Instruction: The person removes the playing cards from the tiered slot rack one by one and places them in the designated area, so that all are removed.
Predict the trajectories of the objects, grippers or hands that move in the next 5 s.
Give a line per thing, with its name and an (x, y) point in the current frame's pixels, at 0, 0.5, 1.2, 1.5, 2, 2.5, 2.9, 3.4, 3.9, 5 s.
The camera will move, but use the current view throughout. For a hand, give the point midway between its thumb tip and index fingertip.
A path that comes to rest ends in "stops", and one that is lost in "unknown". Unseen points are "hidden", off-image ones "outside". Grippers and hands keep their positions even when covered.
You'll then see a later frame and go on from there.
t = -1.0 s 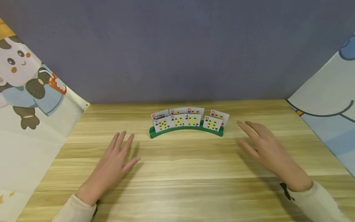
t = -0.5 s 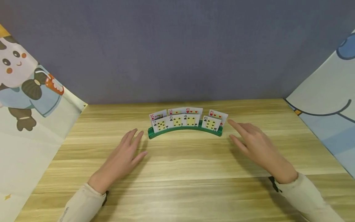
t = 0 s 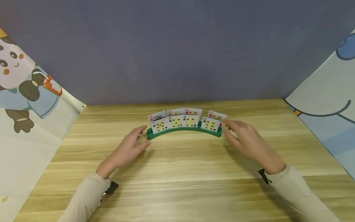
six of spades playing card: (210, 125) (210, 125) (210, 125) (210, 125) (210, 126) (211, 124) (215, 120) (228, 116) (241, 109) (236, 120)
right hand: (225, 127) (223, 125) (222, 128) (222, 129) (222, 128) (224, 125) (228, 121) (240, 111) (254, 104) (246, 115)

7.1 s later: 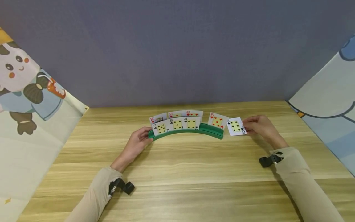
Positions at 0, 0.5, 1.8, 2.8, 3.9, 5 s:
right hand: (246, 123) (247, 118) (225, 109) (205, 117) (202, 123) (200, 126)

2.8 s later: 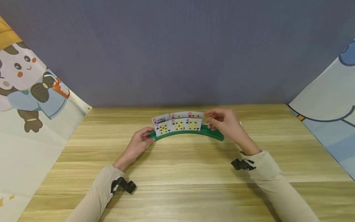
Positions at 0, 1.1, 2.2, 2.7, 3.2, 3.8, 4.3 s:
four of spades playing card: (193, 125) (195, 126) (194, 126) (195, 127) (202, 131) (214, 121) (232, 110)
right hand: (207, 118) (204, 125) (202, 127) (204, 126) (212, 130) (226, 120) (244, 110)

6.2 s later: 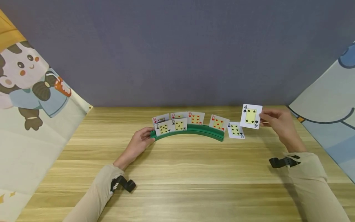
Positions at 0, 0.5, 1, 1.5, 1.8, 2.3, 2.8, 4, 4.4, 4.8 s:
four of spades playing card: (251, 117) (252, 122) (252, 126) (252, 130) stops
right hand: (264, 113) (264, 119) (263, 123) (263, 126) (262, 128) (264, 128) (263, 127) (264, 125) (260, 120) (254, 114)

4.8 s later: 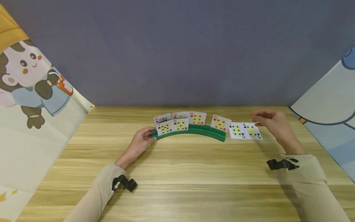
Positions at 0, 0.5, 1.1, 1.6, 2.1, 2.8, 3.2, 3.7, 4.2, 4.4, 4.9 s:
right hand: (256, 115) (243, 112) (218, 115) (200, 118) (192, 119) (189, 125) (188, 127) (189, 129) (189, 128) stops

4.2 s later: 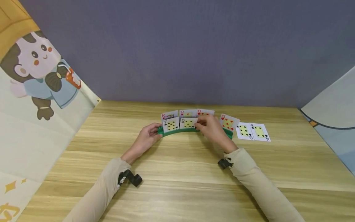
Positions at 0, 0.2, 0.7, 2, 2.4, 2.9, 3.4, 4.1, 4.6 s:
five of spades playing card: (189, 123) (189, 123) (191, 123) (224, 116) (244, 110) (262, 107) (271, 112) (275, 119) (280, 125)
right hand: (196, 126) (196, 126) (199, 126) (234, 121) (254, 116) (273, 112) (283, 114) (288, 117) (291, 123)

